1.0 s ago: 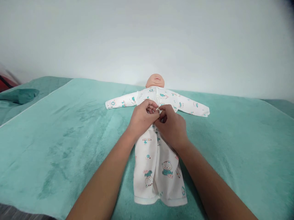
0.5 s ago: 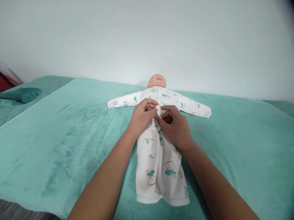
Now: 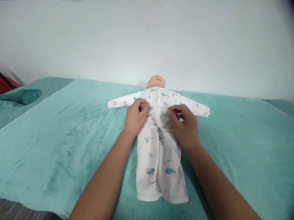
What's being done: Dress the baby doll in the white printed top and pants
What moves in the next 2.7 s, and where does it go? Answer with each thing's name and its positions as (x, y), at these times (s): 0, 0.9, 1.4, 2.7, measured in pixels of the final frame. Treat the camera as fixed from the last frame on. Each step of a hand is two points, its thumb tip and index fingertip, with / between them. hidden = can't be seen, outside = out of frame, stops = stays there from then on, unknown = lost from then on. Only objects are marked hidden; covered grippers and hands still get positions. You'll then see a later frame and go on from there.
white printed baby top: (158, 105) (158, 108) (157, 108) (159, 120)
white printed baby pants: (160, 163) (160, 163) (160, 163) (161, 174)
left hand: (148, 106)/(148, 107) (132, 105)/(132, 104) (112, 105)/(114, 95) (149, 199)/(156, 184)
right hand: (170, 112)/(169, 111) (186, 114)/(186, 113) (202, 108)/(201, 103) (187, 216)/(190, 210)

